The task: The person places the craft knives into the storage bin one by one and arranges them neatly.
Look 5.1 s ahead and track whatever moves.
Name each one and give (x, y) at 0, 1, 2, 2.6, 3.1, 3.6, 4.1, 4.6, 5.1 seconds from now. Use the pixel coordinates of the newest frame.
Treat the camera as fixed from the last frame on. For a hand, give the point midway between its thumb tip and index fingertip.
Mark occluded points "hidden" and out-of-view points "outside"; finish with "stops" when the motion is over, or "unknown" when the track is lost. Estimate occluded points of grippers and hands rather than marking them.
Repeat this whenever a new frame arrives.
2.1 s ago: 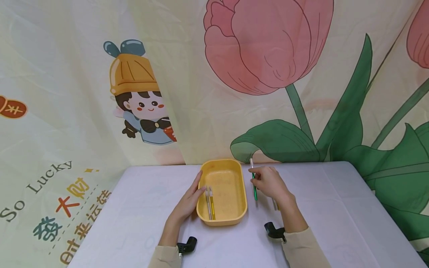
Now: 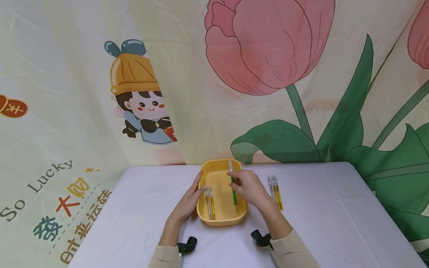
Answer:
green craft knife: (233, 183) (222, 190) (217, 196) (216, 198) (217, 200) (217, 202) stops
right hand: (217, 179) (206, 185) (201, 190) (201, 192) (201, 193) (201, 195) (201, 199) stops

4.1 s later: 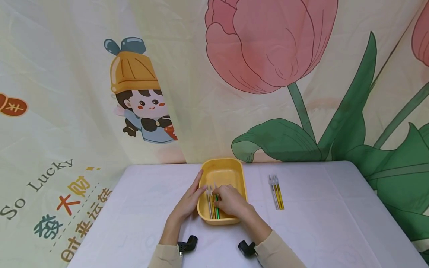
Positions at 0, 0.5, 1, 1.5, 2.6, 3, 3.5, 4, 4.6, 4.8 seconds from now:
right hand: (201, 198) (201, 200) (202, 201) (202, 197) (213, 183) (218, 178) (228, 172) (236, 171) (242, 170) (244, 170)

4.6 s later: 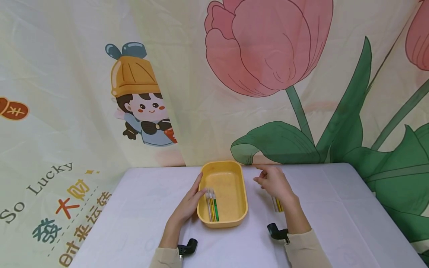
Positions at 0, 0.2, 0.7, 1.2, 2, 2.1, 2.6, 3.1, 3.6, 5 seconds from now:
right hand: (242, 172) (243, 172) (247, 173) (252, 177) (255, 182) (256, 182) (254, 186) (253, 188) (249, 189) (247, 186)

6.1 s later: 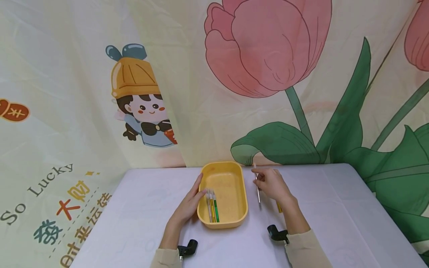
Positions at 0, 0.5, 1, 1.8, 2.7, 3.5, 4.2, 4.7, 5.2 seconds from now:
silver craft knife: (257, 185) (253, 182) (249, 182) (240, 183) (230, 187) (225, 190) (222, 193) (219, 197) (218, 198)
right hand: (240, 176) (237, 174) (233, 172) (224, 175) (214, 179) (209, 183) (207, 186) (204, 189) (202, 192)

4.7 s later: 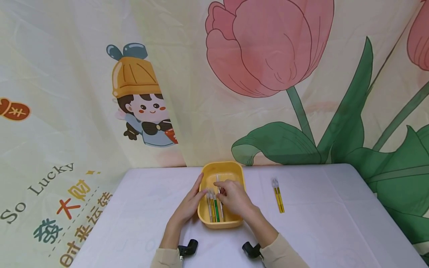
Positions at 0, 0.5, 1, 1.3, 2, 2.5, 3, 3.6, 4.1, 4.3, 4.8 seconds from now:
silver craft knife: (220, 197) (218, 198) (218, 202) (218, 204) stops
right hand: (204, 188) (203, 192) (202, 195) (203, 197) (203, 200) (203, 201) (203, 203) (204, 203) (204, 200) (204, 196) (209, 187)

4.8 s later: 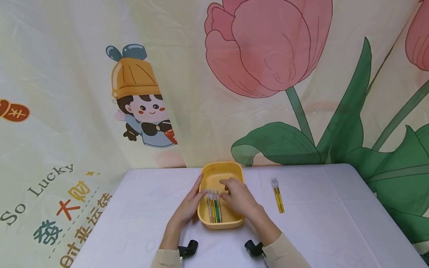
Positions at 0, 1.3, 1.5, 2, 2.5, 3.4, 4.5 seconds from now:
right hand: (208, 187) (224, 174) (226, 173) (234, 171) (238, 170) (245, 169) (254, 173)

